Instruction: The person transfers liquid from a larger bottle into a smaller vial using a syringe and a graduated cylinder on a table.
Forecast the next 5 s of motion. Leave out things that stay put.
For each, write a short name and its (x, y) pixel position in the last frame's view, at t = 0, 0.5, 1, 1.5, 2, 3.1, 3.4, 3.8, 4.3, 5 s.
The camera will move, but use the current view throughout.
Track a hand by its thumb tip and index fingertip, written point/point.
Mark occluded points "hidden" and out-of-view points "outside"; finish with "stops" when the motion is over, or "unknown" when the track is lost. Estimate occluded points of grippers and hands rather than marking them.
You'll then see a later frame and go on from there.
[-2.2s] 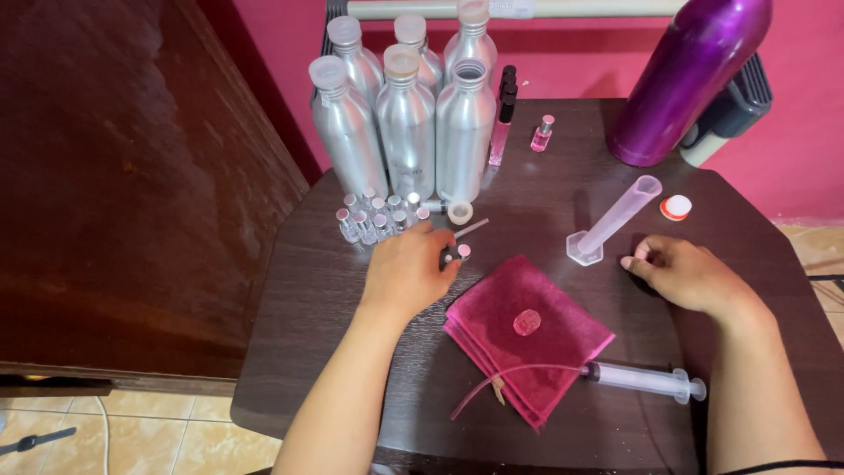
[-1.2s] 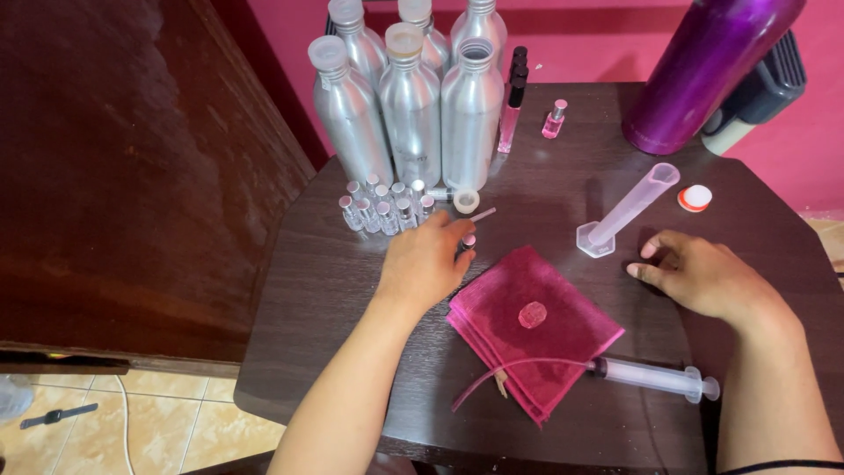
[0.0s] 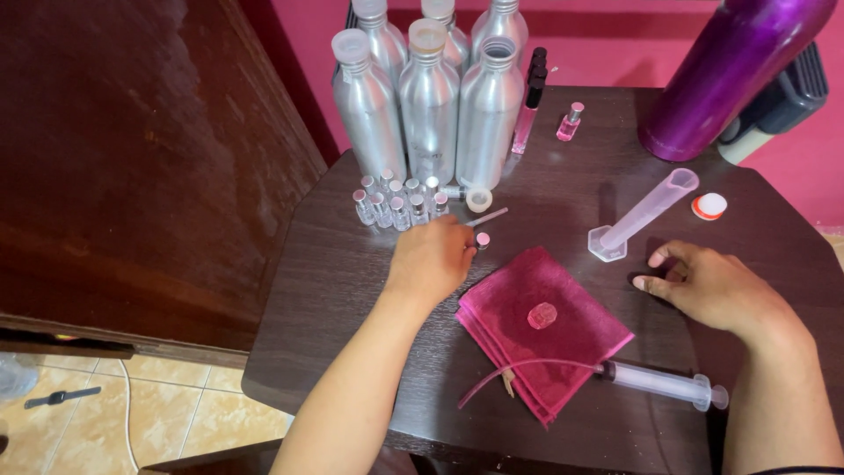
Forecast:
small glass vial of pink liquid: (542, 315) (542, 315) (542, 315) (542, 315) hidden (549, 309) (537, 320) (545, 306) (552, 306) (559, 286)
silver vial cap: (481, 240) (481, 240) (481, 240) (481, 240) (481, 240) (481, 240) (485, 242) (489, 245) (546, 299) (544, 273)
left hand: (471, 248)/(462, 250) (501, 269)/(505, 277) (528, 306)/(544, 308) (524, 305)/(540, 312) (528, 312)/(540, 313) (545, 318)/(548, 314) (490, 239)/(496, 225) (491, 247)/(490, 241) (538, 303)/(553, 288) (539, 278)/(546, 260)
right hand: (637, 282)/(654, 280) (630, 289)/(648, 284) (552, 345)/(554, 312) (536, 331)/(535, 319) (529, 325)/(544, 319) (538, 324)/(573, 321) (539, 329)/(533, 322) (550, 321)/(542, 309) (553, 317)/(546, 308) (563, 300)/(553, 263)

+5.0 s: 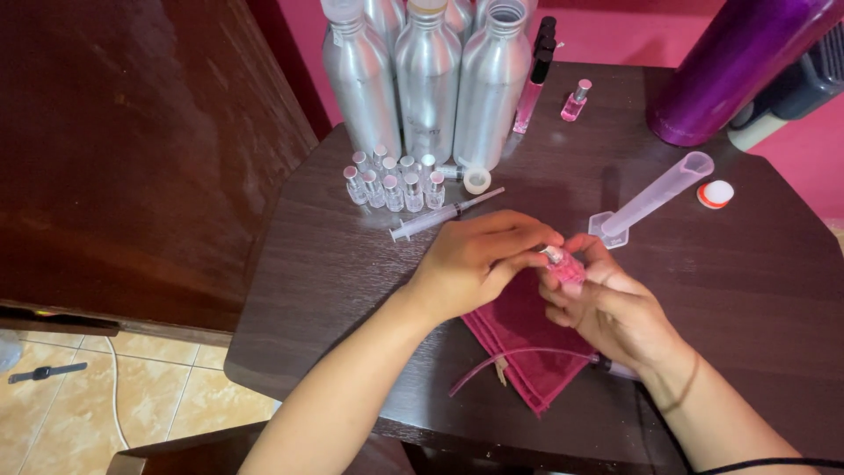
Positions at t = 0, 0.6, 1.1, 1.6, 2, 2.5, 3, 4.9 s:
small glass vial of pink liquid: (566, 269) (564, 280) (566, 286) (563, 279) (572, 229) (598, 138) hidden (611, 98)
silver vial cap: (551, 255) (549, 272) (546, 279) (546, 271) (554, 208) hidden hidden (620, 82)
left hand: (550, 259)/(559, 241) (551, 274)/(567, 262) (554, 289)/(569, 277) (552, 284)/(563, 267) (564, 214)/(569, 201) (589, 121)/(616, 119) (581, 98)/(600, 74) (380, 339)/(391, 322)
right hand: (571, 283)/(561, 244) (585, 253)/(558, 303) (587, 248)/(571, 308) (587, 262)/(569, 306) (592, 259)/(548, 318) (515, 328)/(511, 342) (503, 350)/(495, 332) outside

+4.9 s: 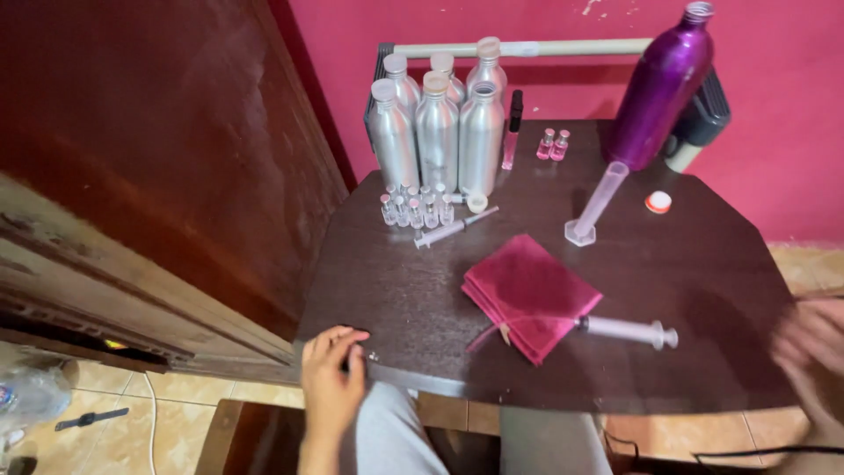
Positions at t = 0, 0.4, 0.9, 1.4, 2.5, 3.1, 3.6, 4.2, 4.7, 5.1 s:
dark wooden sliding desk tray: hidden hidden hidden (516, 376) (495, 414) stops
left hand: (363, 353)/(373, 338) (381, 346)/(367, 316) (372, 352)/(359, 322) (371, 343)/(357, 314) (366, 352)/(350, 321) stops
right hand: (798, 344)/(777, 317) (615, 456)/(585, 425) (553, 335)/(544, 325) (549, 391)/(548, 388) (592, 421)/(647, 401) (589, 419)/(652, 403) (590, 419)/(649, 405) (587, 420)/(631, 414) (588, 422)/(630, 410) (589, 420)/(639, 408)

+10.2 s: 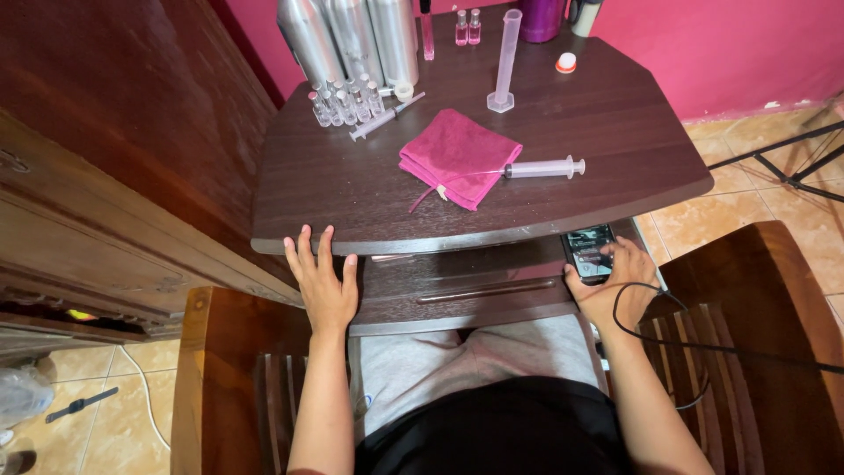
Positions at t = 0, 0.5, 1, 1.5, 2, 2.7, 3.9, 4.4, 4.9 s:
dark wooden sliding desk tray: (484, 284) (484, 284) (494, 276) (490, 253) hidden hidden hidden hidden hidden
empty clear glass vial: (320, 111) (320, 111) (320, 111) (320, 111) (320, 111) (320, 111) (286, 120) (449, 326) (466, 351)
silver vial cap: (314, 98) (314, 98) (314, 98) (314, 98) (314, 98) (314, 98) (278, 109) (349, 203) (459, 349)
left hand: (353, 256)/(331, 231) (398, 308)/(356, 235) (437, 325)/(420, 241) (432, 269)/(407, 238) (421, 266)/(404, 242) (413, 276)/(405, 242) (294, 125)/(277, 98) (457, 335)/(456, 324) (454, 356)/(469, 340)
right hand: (569, 269)/(603, 255) (571, 274)/(615, 245) (496, 391)/(483, 325) (488, 465)/(453, 416) outside/(448, 425) (480, 455)/(450, 418) (479, 319)/(459, 316) (468, 323)/(445, 335) (479, 351)/(460, 346)

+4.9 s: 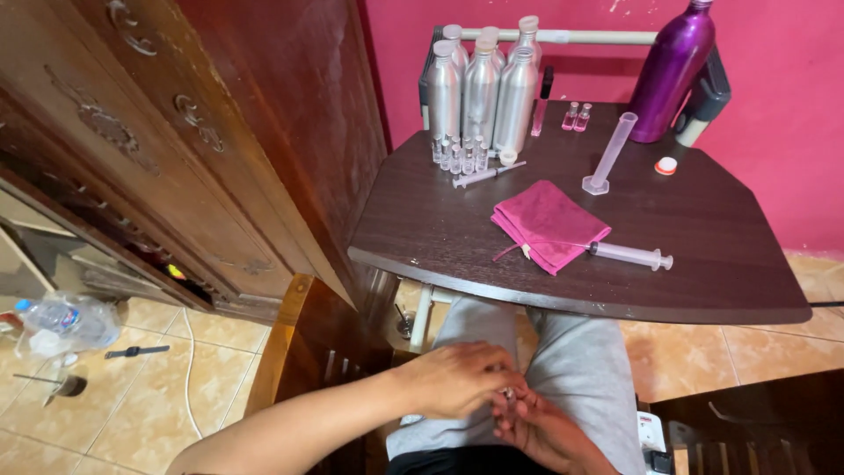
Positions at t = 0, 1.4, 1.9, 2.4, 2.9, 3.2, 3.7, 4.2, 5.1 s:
empty clear glass vial: (508, 401) (525, 390) (528, 385) (578, 275) (541, 210) stops
silver vial cap: (508, 392) (442, 233) (442, 233) (442, 233) (442, 233) hidden hidden hidden (454, 227)
left hand: (501, 397)/(519, 386) (523, 361)/(528, 364) (484, 288)/(491, 294) (454, 244)/(460, 241) (457, 245)/(463, 220) (465, 239)/(465, 218) (462, 233)/(463, 231) (463, 233)/(464, 230) (458, 236)/(460, 217)
right hand: (518, 406)/(499, 397) (532, 392)/(514, 374) (532, 385)/(517, 373) (578, 277)/(576, 261) (540, 219)/(545, 202) (567, 220)/(576, 199) (605, 264)/(613, 240) stops

